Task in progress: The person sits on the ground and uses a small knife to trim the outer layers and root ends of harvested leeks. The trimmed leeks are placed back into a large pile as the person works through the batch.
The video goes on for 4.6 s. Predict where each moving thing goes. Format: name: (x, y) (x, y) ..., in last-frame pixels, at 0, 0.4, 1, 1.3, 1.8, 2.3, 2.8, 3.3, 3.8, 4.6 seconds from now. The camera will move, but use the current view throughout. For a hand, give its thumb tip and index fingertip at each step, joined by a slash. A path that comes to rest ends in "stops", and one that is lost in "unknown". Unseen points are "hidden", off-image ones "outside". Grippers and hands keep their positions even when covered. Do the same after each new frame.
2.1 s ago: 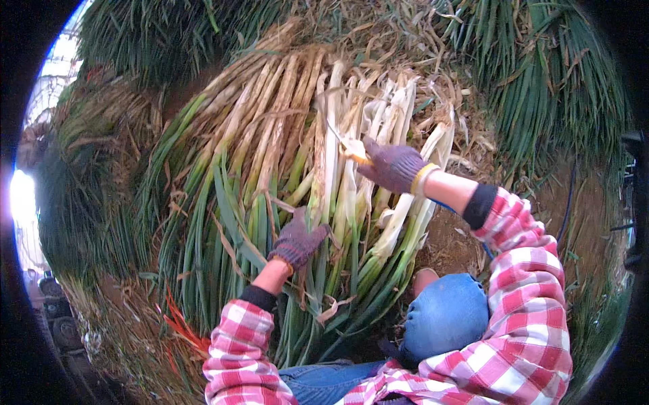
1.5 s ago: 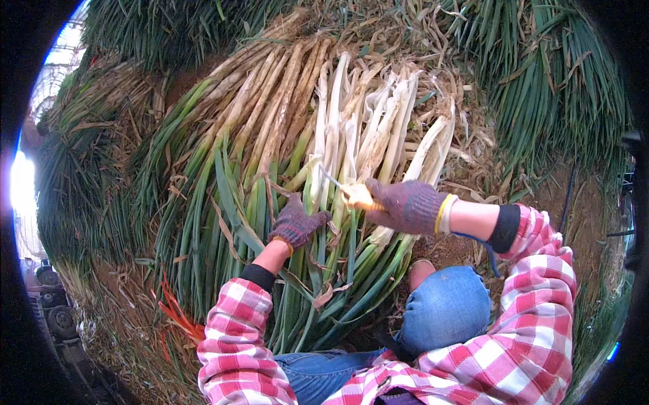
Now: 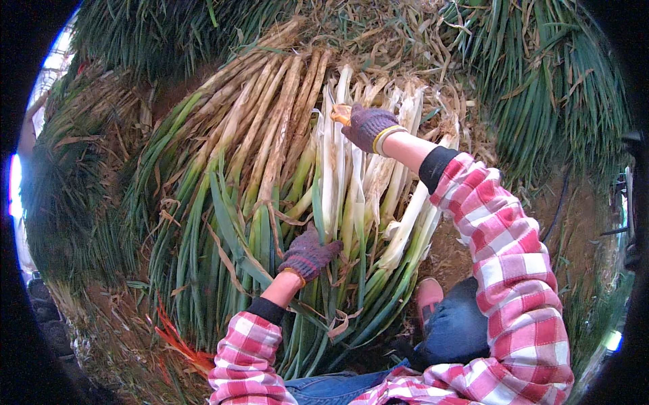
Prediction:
orange-handled trimming tool: (341, 114) (344, 154) (368, 191) (390, 204) (359, 248) (372, 158) (359, 153) (355, 135) (353, 131) (358, 200)
pair of leeks: (331, 223) (356, 234) (384, 258) (384, 258) hidden hidden hidden hidden hidden hidden
leek: hidden (296, 211) (303, 210) (307, 213) (306, 226) (308, 225) (307, 229) (309, 230) (324, 239) (348, 252)
leek with dry brown skin: hidden hidden hidden hidden hidden hidden hidden hidden (264, 195) (294, 227)
left hand: (341, 245)/(318, 223) (364, 261)/(344, 246) (301, 215)/(296, 207) (299, 218)/(295, 214) (307, 237)/(291, 223) (314, 238)/(298, 234) (311, 242)/(297, 238) (313, 247)/(307, 242) (328, 256)/(319, 251) (304, 239)/(292, 227)
right hand: (345, 129)/(360, 114) (354, 171)/(366, 152) (380, 211)/(389, 184) (399, 225)/(409, 201) (374, 273)/(376, 242) (376, 174)/(393, 156) (366, 169)/(379, 151) (361, 151)/(375, 136) (358, 146)/(370, 133) (372, 221)/(373, 187)

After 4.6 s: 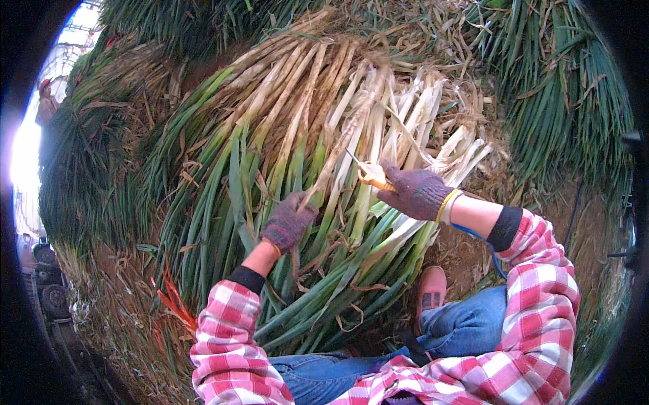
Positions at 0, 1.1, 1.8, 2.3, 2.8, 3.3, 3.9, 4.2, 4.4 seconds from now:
orange-handled trimming tool: (372, 175) (392, 111) (377, 159) (379, 170) (367, 221) (364, 230) (346, 120) (344, 104) (342, 94)
leek with dry brown skin: (309, 194) (326, 176) (364, 210) stops
leek: hidden hidden (296, 155) (292, 159) (317, 177) (317, 182) stops
left hand: (318, 209)/(307, 198) (306, 201)/(300, 211) (342, 235)/(340, 229) (298, 198)/(269, 173) (323, 213)/(318, 205) (302, 199)/(312, 200) (311, 195)/(315, 194) (309, 193)/(314, 200) (308, 193)/(313, 200)
right hand: (383, 196)/(388, 165) (390, 122)/(404, 111) (387, 180)/(393, 152) (390, 188)/(396, 164) (382, 245)/(375, 208) (385, 243)/(381, 212) (354, 136)/(365, 116) (349, 119)/(363, 101) (347, 107)/(360, 93)

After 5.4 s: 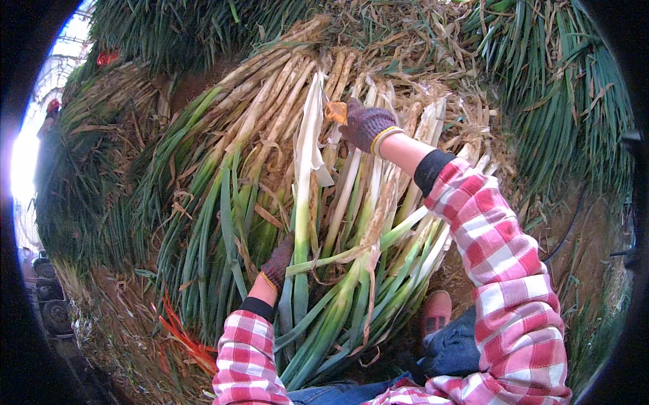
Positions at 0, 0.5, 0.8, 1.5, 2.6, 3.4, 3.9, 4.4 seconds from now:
orange-handled trimming tool: (336, 112) (366, 164) (355, 241) (334, 158) (339, 171) (356, 229) (369, 143) (361, 204)
leek: (302, 211) (326, 205) (323, 201) (323, 201) (371, 230) (377, 221) stops
leek: hidden (309, 210) (299, 222) (297, 221) (356, 229) (341, 260) stops
left hand: (292, 230)/(299, 233) (321, 240)/(299, 229) (312, 250)/(297, 234) (313, 246)/(298, 239) (360, 277)/(340, 265) (309, 213)/(298, 198) (323, 223)/(304, 208) (324, 234)/(305, 221)
right hand: (346, 126)/(355, 111) (375, 183)/(381, 156) (378, 263)/(370, 222) (343, 178)/(354, 154) (353, 194)/(359, 163) (372, 248)/(375, 219) (372, 158)/(387, 144) (376, 226)/(362, 209)

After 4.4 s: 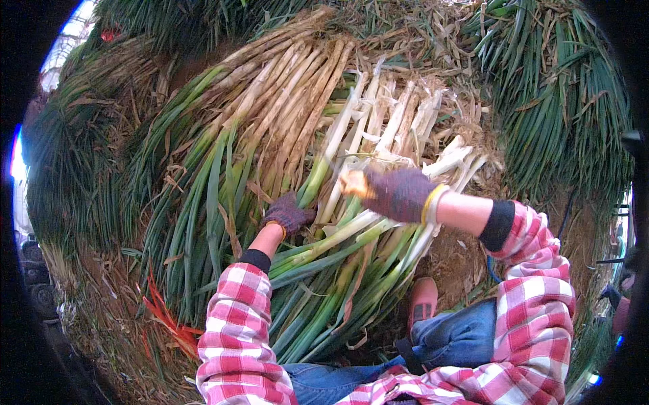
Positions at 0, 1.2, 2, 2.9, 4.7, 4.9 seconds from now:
orange-handled trimming tool: (354, 182) (373, 115) (385, 158) (381, 155) (353, 117) (350, 165)
thick pair of leeks: hidden hidden hidden (269, 150) (294, 197) (292, 197)
left hand: (314, 215)/(295, 202) (311, 218)/(295, 208) (317, 205)/(299, 178) (277, 181)/(266, 172) (278, 229)/(281, 223) (275, 221)/(280, 221)
right hand: (367, 205)/(355, 188) (377, 131)/(389, 124) (390, 175)/(396, 150) (388, 172)/(393, 146) (353, 134)/(367, 122) (365, 184)/(357, 165)

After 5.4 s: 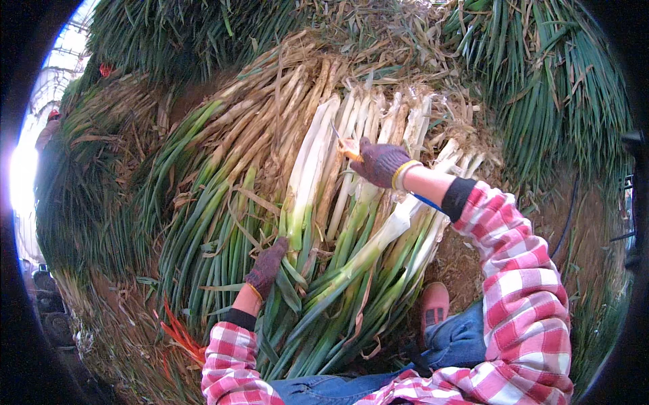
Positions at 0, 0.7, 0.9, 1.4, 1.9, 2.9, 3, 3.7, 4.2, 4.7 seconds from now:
orange-handled trimming tool: (350, 150) (351, 153) (367, 168) (382, 196) (354, 257) (368, 149) (372, 144) (368, 202) (367, 199) (348, 236)
thick pair of leeks: (298, 216) (303, 218) (337, 227) (379, 249) stops
leek: hidden (323, 221) (319, 226) (310, 236) (303, 231) (314, 228) (316, 228) (323, 258) stops
left hand: (282, 242)/(285, 240) (299, 257)/(299, 250) (339, 283)/(318, 266) (317, 253)/(288, 240) (317, 253)/(282, 234) (325, 257)/(293, 239) (326, 258)/(295, 239) (279, 224)/(264, 209) (296, 247)/(274, 219) (295, 234)/(289, 229)
right hand: (355, 165)/(369, 151) (357, 169)/(370, 151) (376, 188)/(384, 156) (392, 214)/(398, 181) (376, 277)/(371, 242) (375, 163)/(390, 151) (374, 157)/(389, 145) (379, 219)/(384, 188) (377, 217)/(383, 190) (366, 257)/(361, 228)

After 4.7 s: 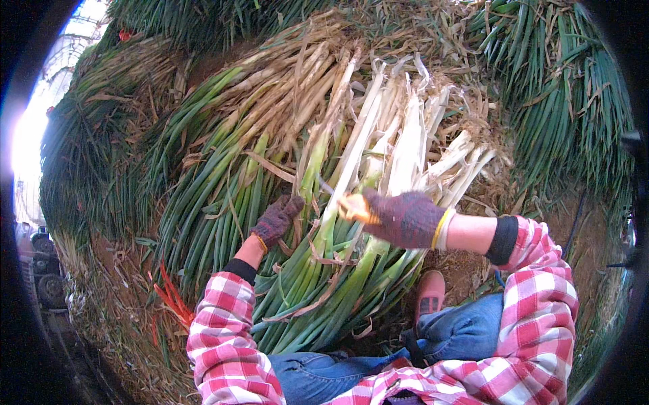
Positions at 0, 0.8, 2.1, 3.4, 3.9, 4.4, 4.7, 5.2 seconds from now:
orange-handled trimming tool: (354, 208) (358, 86) (350, 199) (360, 88) (352, 176) (363, 109) (359, 97) (373, 145)
leek: (307, 184) (313, 183) (301, 189) (300, 198) (291, 193) (295, 195) (301, 201) (323, 238)
left hand: (300, 204)/(295, 200) (301, 209)/(297, 205) (309, 206)/(281, 192) (311, 216)/(286, 204) (298, 209)/(274, 193) (304, 215)/(276, 201) (314, 219)/(286, 205) (277, 164)/(252, 142)
right hand: (369, 231)/(367, 201) (360, 97)/(368, 90) (366, 222)/(360, 188) (361, 99)/(362, 91) (362, 202)/(363, 167) (366, 121)/(381, 110) (358, 109)/(371, 97) (383, 164)/(391, 142)

